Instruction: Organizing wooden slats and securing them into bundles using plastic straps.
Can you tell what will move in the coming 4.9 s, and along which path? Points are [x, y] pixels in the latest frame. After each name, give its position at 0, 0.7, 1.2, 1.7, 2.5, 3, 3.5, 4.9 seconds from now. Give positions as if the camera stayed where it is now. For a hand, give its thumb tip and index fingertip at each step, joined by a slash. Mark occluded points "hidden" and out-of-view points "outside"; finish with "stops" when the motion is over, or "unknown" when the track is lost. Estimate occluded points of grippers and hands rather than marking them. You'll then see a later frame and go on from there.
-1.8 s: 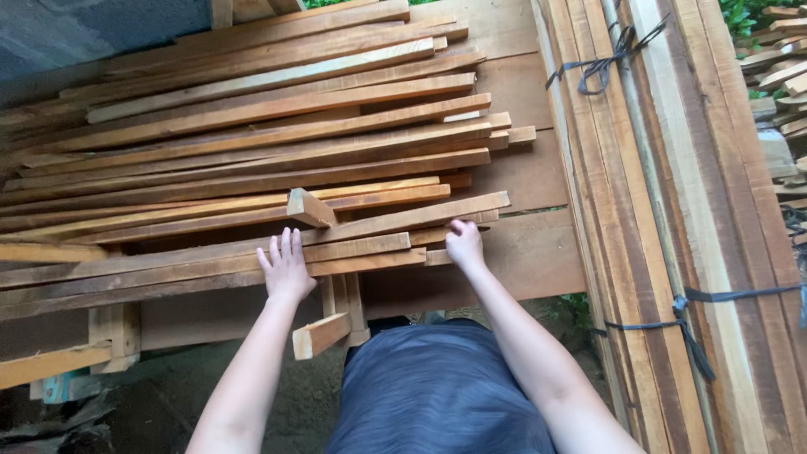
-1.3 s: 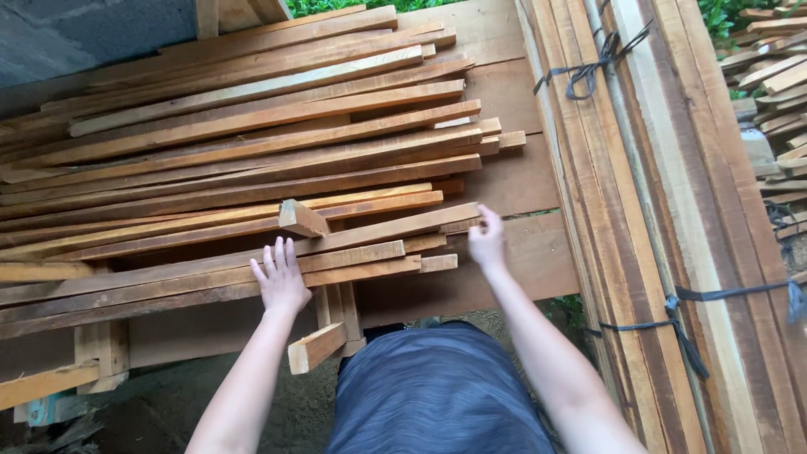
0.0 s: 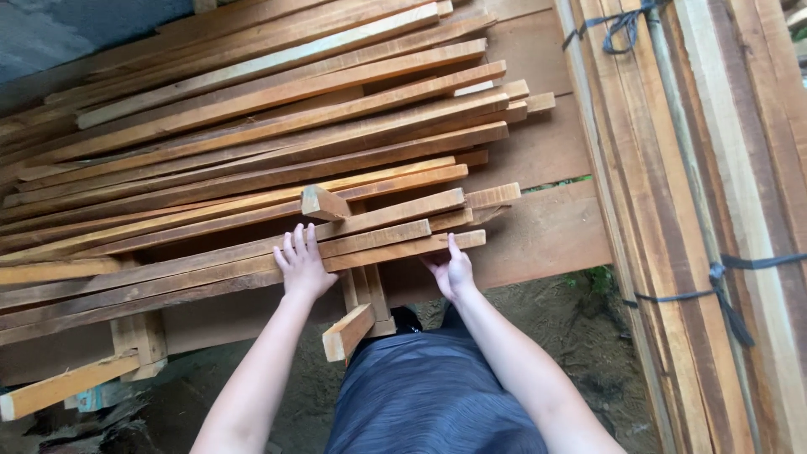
long grey-brown wooden slat: [227, 255] [227, 255] [227, 255] [227, 255] [227, 255] [244, 256] [238, 256] [235, 256]
thin orange wooden slat: [242, 282] [259, 284] [238, 289] stops
tan wooden slat with pale tip: hidden [523, 232] [452, 245] stops
saw-marked brown wooden slat: [492, 195] [492, 195] [492, 195] [492, 195] [492, 195] [492, 205] [478, 207] [471, 211]
left hand: [331, 278]/[311, 224] [325, 282]/[307, 227] [324, 281]/[307, 228] [327, 282]/[309, 228] [331, 278]/[311, 226] [337, 278]/[314, 224] [342, 279]/[319, 224] [350, 277]/[321, 223]
right hand: [454, 230]/[442, 234] [539, 228]/[547, 223] [479, 238]/[493, 224] [508, 205]/[514, 204] [520, 200]/[515, 199] [510, 194]/[508, 194] [496, 201]/[496, 197] [493, 213]/[486, 212]

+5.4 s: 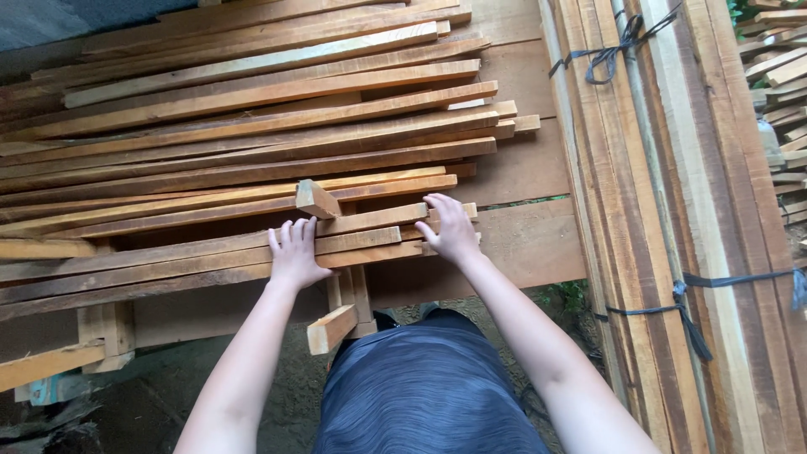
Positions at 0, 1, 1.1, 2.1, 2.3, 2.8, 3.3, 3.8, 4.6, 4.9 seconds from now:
long grey-brown wooden slat: [212, 246] [193, 250] [196, 244] [220, 247] [217, 243] [239, 243] [244, 239] [245, 240] [243, 245] [244, 238]
dark-stained wooden slat: [202, 264] [186, 266] [189, 261] [208, 265] [204, 265] [238, 262] [242, 259] [240, 262] [246, 270] [246, 270]
thin orange wooden slat: [214, 277] [191, 281] [192, 276] [223, 275] [222, 274] [255, 271] [269, 270] [276, 271] stops
left hand: [329, 274]/[312, 217] [321, 271]/[317, 218] [320, 270]/[317, 218] [316, 275]/[313, 221] [317, 277]/[315, 223] [376, 268]/[372, 212] [386, 266]/[387, 204] [417, 242]/[394, 210] [406, 226]/[395, 216] [402, 230]/[396, 215]
right hand: [418, 224]/[424, 197] [396, 255]/[399, 202] [403, 263]/[400, 200] [408, 260]/[396, 205] [412, 264]/[400, 207] [469, 252]/[458, 196] [466, 202]/[472, 177] [492, 157]/[469, 169] [505, 150]/[478, 168] [471, 152]/[445, 174]

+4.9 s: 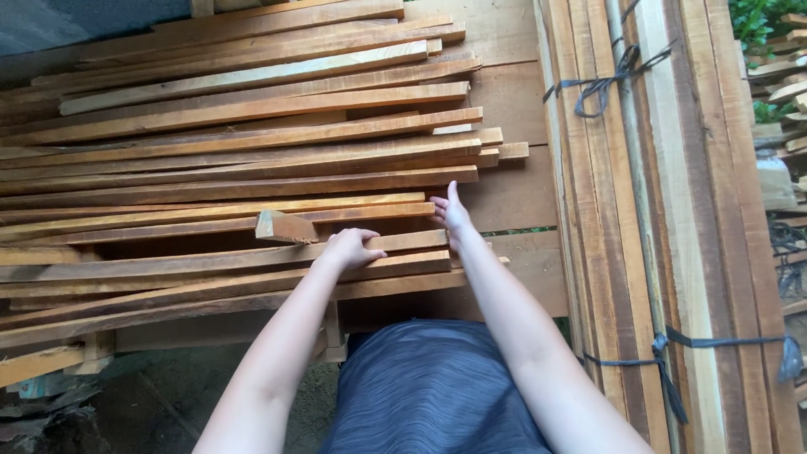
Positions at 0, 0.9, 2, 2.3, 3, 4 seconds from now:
left hand: [383, 254]/[378, 237] [388, 255]/[388, 235] [409, 273]/[403, 252] [408, 273]/[403, 256] [404, 279]/[404, 260] [403, 280]/[406, 257]
right hand: [456, 179]/[432, 196] [457, 180]/[432, 201] [484, 187]/[465, 207] [462, 194]/[439, 212] [467, 198]/[438, 209] [457, 199]/[434, 211]

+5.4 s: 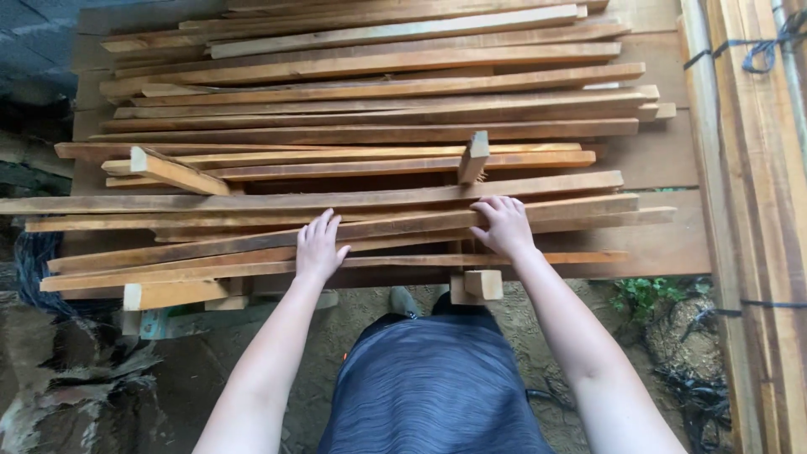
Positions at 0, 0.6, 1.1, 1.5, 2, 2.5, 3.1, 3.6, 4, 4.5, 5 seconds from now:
dark-stained wooden slat: [347, 231] [348, 236] [345, 232] [326, 222] [321, 219] [321, 220] [321, 219] [326, 223] [325, 221] [326, 228] [326, 228]
tan wooden slat with pale tip: [372, 243] [372, 243] [372, 243] [372, 243] [372, 243] [372, 243] [372, 243] [372, 243] [372, 243] [364, 258] [369, 257]
left hand: [347, 250]/[338, 217] [324, 249]/[319, 230] [314, 245]/[308, 227] [310, 232]/[305, 214] [307, 225]/[307, 206] [313, 232]/[305, 195] [311, 236]/[309, 196] [309, 239]/[309, 196] [310, 236]/[309, 192] [311, 271]/[309, 253] [309, 267]/[308, 261]
right hand: [473, 231]/[474, 206] [413, 212]/[422, 186] [344, 241]/[344, 221] [340, 229]/[339, 210] [338, 225]/[340, 193] [340, 230]/[348, 189] [329, 225]/[328, 210] [344, 236]/[356, 196] [342, 234]/[343, 188] [372, 263]/[372, 245] [372, 265]/[373, 246]

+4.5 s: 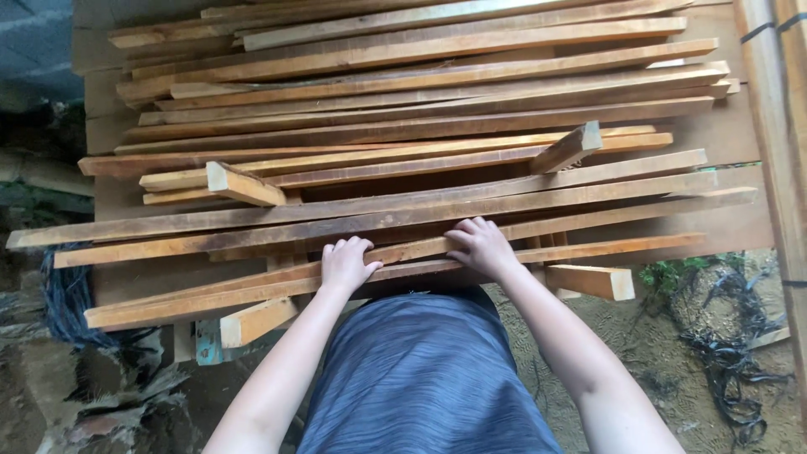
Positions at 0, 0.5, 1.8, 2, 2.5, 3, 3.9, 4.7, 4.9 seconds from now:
dark-stained wooden slat: [391, 219] [391, 219] [391, 219] [391, 219] [391, 219] [391, 219] [392, 216] [425, 210] [426, 212]
thin orange wooden slat: [397, 270] [397, 270] [397, 270] [397, 270] [397, 270] [404, 258] [405, 228] [439, 224] [435, 224]
tan wooden slat with pale tip: [422, 248] [430, 247] [421, 234] [421, 233] [415, 235] [749, 202] stops
left hand: [377, 267]/[371, 248] [377, 262]/[376, 256] [357, 250]/[344, 206] [355, 253]/[345, 207] [368, 250]/[349, 205] [348, 280]/[349, 253] [367, 249]/[362, 190] [463, 245]/[459, 186] [505, 237]/[506, 181]
right hand: [450, 253]/[450, 234] [449, 255]/[450, 236] [451, 238]/[462, 202] [450, 241]/[453, 185] [444, 239]/[450, 204] [462, 265]/[459, 242] [455, 241]/[458, 184] [481, 217]/[488, 168] [540, 205]/[540, 182]

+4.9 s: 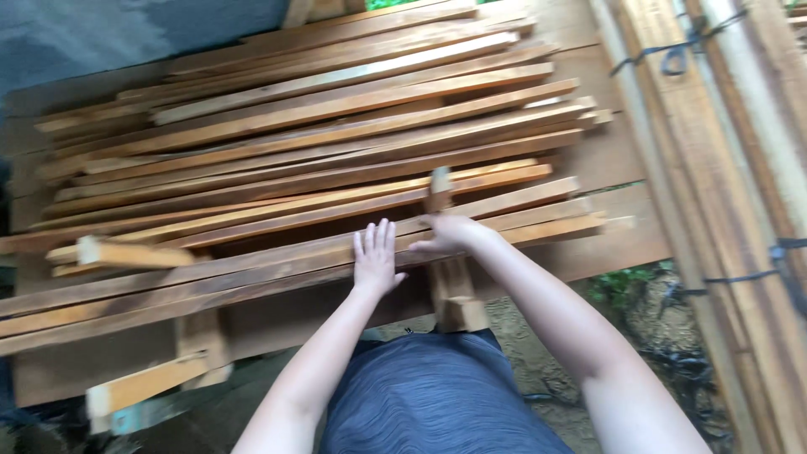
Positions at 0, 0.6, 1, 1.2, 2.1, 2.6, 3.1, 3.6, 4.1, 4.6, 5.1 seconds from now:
dark-stained wooden slat: [296, 266] [158, 289] [363, 244] [383, 243] [386, 245] [415, 233] [418, 232] [415, 236] [420, 234] [419, 234] [406, 239]
thin orange wooden slat: [305, 277] [163, 304] [367, 258] [386, 258] [411, 251] [415, 246] [399, 252] [375, 263] [390, 259] stops
tan wooden slat with pale tip: [618, 224] [618, 224] [605, 216] [599, 212] [624, 213] [624, 213] [624, 213] [564, 226] hidden hidden hidden
left hand: [401, 278]/[391, 225] [406, 268]/[390, 214] [466, 257]/[444, 223] [495, 259]/[484, 191] [462, 260]/[475, 210] [527, 248]/[528, 187] [530, 248]/[532, 191] [528, 240]/[531, 201] [554, 239]/[553, 220] [548, 241]/[540, 190] [535, 230]/[513, 205]
right hand: [410, 248]/[421, 223] [511, 242]/[510, 192] [576, 204]/[593, 181] [589, 201]/[591, 199] [604, 179]/[582, 195] [597, 183]/[579, 196] [599, 176]/[572, 192] [573, 182]/[547, 193] [566, 181]/[540, 191] [565, 182]/[541, 194] [580, 181]/[592, 164]

